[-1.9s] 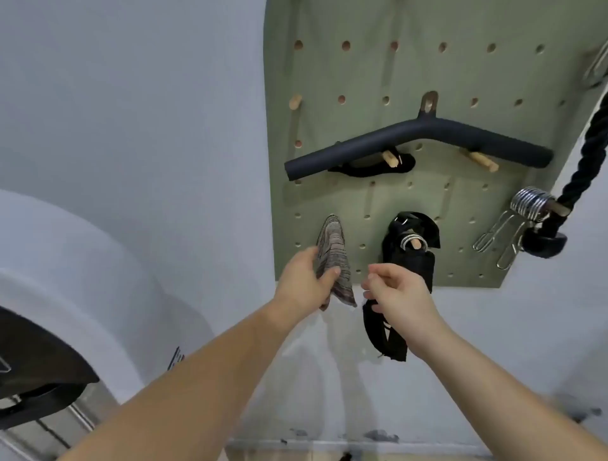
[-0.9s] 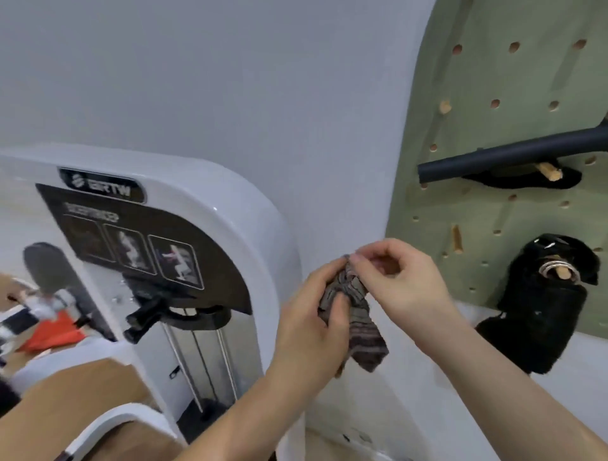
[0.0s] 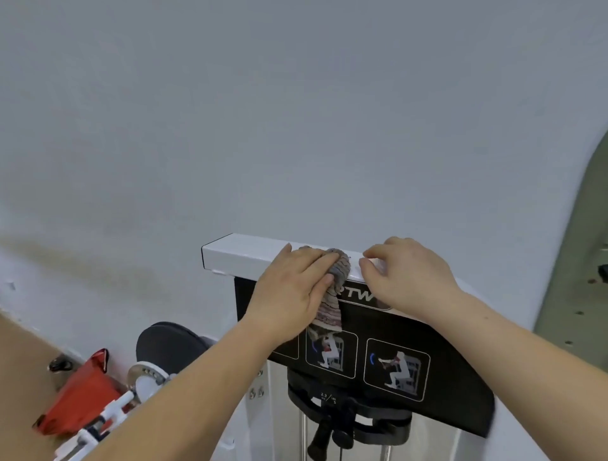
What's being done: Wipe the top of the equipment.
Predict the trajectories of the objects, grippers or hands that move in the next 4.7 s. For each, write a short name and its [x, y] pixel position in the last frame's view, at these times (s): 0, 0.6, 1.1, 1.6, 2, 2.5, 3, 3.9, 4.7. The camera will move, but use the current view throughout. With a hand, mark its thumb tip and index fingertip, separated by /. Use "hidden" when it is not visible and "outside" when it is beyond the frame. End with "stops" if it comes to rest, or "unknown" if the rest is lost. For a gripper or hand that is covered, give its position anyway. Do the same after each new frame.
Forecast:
grey-brown striped cloth: [332, 285] [333, 289] [280, 280] [245, 268] [246, 267] [236, 266] [268, 272] [377, 295] [463, 316]
left hand: [324, 272]/[330, 253] [320, 255]/[325, 242] [273, 262]/[276, 246] [243, 256]/[250, 240] [245, 250]/[254, 242] [229, 244]/[232, 238] [265, 265]/[264, 246] [376, 263]/[364, 261] [496, 316]/[471, 291]
right hand: [367, 257]/[363, 263] [359, 254]/[367, 267] [306, 244]/[320, 256] [273, 239]/[300, 260] [270, 263]/[300, 252] [269, 259]/[301, 247] [272, 251]/[292, 240] [469, 283]/[458, 294] [527, 306]/[497, 307]

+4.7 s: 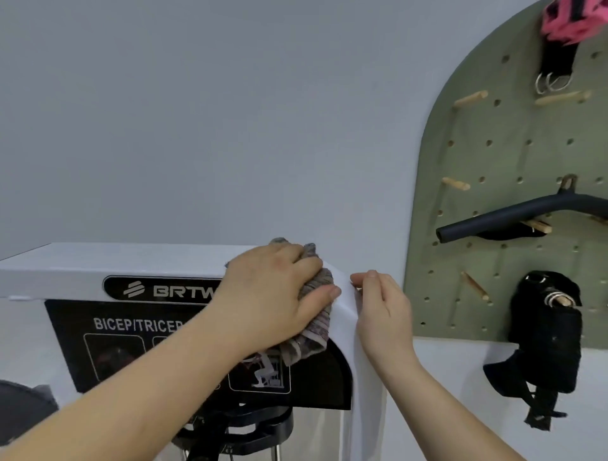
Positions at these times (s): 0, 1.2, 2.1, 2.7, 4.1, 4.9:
grey-brown striped cloth: [312, 295] [379, 358] [326, 307] [239, 292] [6, 309] [54, 359]
left hand: [335, 289]/[321, 267] [394, 382]/[372, 325] [339, 315]/[309, 275] [240, 291]/[235, 257] outside/[20, 268] [63, 366]/[58, 319]
right hand: [372, 273]/[350, 279] [420, 304]/[385, 302] [367, 294]/[350, 283] [276, 260]/[277, 274] [0, 281]/[19, 259] [76, 338]/[89, 305]

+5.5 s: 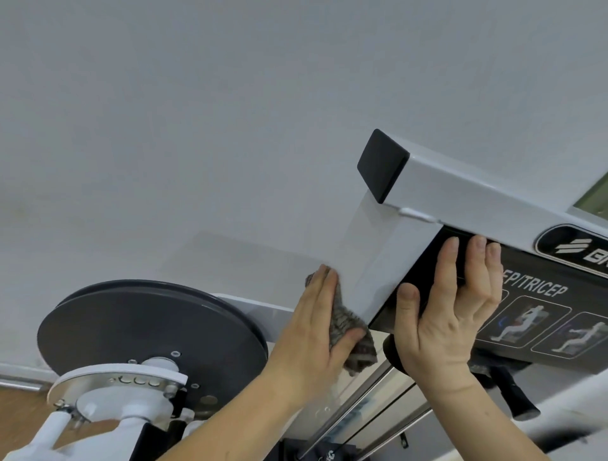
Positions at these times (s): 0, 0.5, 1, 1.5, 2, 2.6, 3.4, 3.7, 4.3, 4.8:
grey-brown striped cloth: [345, 323] [369, 294] [392, 256] [396, 257] [346, 327] [325, 349] [308, 366] [304, 368] [283, 385] [288, 377]
left hand: [362, 329]/[332, 268] [388, 294]/[352, 235] [419, 259]/[370, 201] [416, 245]/[374, 203] [363, 324]/[324, 271] [339, 347]/[305, 308] [319, 374]/[282, 333] [320, 372]/[282, 333] [289, 395]/[276, 360] [293, 398]/[277, 353]
right hand: [415, 277]/[455, 241] [427, 281]/[453, 243] [434, 281]/[456, 241] [421, 289]/[456, 247] [409, 292]/[451, 256] [373, 314]/[418, 281] [368, 325]/[411, 295] [338, 342]/[393, 310] [336, 341]/[394, 311] [334, 339]/[388, 307]

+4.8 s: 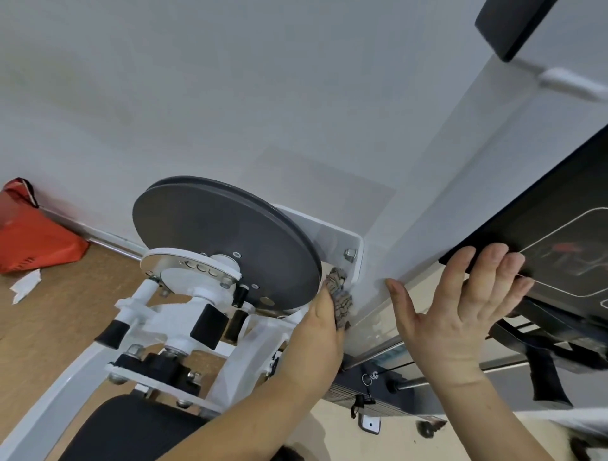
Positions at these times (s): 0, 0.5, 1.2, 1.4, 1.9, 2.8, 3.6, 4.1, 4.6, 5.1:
grey-brown striped cloth: [338, 298] [362, 239] [370, 264] [372, 254] [351, 297] [332, 317] [293, 321] [297, 324] [297, 323] [302, 325]
left hand: [340, 317]/[330, 273] [358, 258]/[363, 221] [388, 298]/[370, 250] [380, 278]/[371, 234] [362, 312]/[343, 276] [334, 326]/[319, 301] [300, 345]/[293, 318] [312, 359]/[306, 321] [315, 343]/[307, 315] [303, 350]/[298, 314]
right hand: [393, 270]/[475, 242] [425, 217]/[511, 168] [437, 247]/[528, 210] [429, 260]/[506, 226] [428, 262]/[496, 230] [364, 310]/[372, 277] [363, 315]/[365, 283] [361, 308]/[367, 279] [360, 309]/[366, 282] [358, 313]/[366, 282]

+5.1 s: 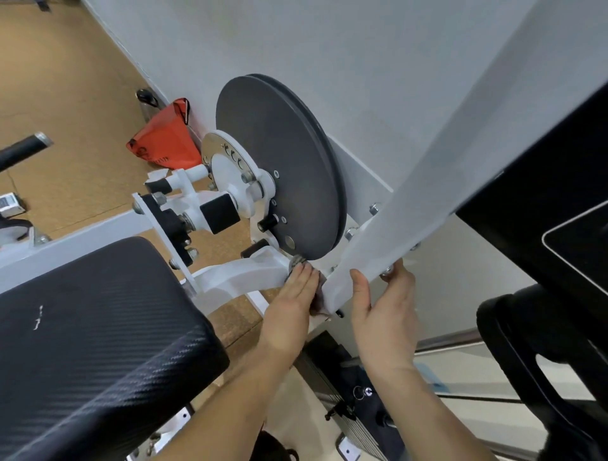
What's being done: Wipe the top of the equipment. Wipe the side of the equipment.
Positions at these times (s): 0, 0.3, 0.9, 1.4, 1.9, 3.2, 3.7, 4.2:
grey-brown striped cloth: [310, 280] [320, 305] [291, 266] [245, 257] [250, 255] [256, 268] [261, 268] [228, 266]
left hand: [299, 303]/[310, 267] [306, 315]/[314, 284] [246, 257]/[257, 237] [167, 266]/[172, 271] [178, 281]/[164, 243] [178, 278]/[169, 245] stops
right hand: [356, 272]/[388, 258] [358, 273]/[389, 262] [299, 252]/[292, 259] [250, 259]/[251, 252] [252, 260]/[251, 255] [268, 291]/[264, 251] [252, 282]/[261, 253] [221, 279]/[219, 258]

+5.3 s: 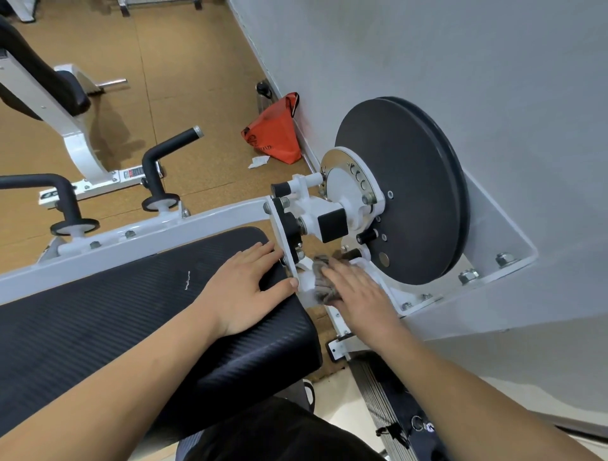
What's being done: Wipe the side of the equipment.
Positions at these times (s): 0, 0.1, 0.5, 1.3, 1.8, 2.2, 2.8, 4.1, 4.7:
grey-brown striped cloth: [326, 279] [360, 270] [324, 275] [321, 202] [326, 196] [327, 193] [328, 194] [334, 162] [341, 180]
left hand: [294, 279]/[285, 244] [294, 279]/[284, 244] [295, 279]/[286, 244] [308, 215]/[327, 177] [335, 222]/[334, 189] [333, 208]/[337, 195] [326, 200]/[332, 192] [345, 172]/[339, 143] [353, 195]/[350, 169]
right hand: [332, 300]/[328, 264] [361, 291]/[361, 258] [317, 295]/[319, 262] [355, 176]/[348, 178] [360, 155]/[420, 113] [363, 152]/[421, 112] [361, 157]/[430, 111] [378, 148]/[432, 112] [379, 146]/[431, 112]

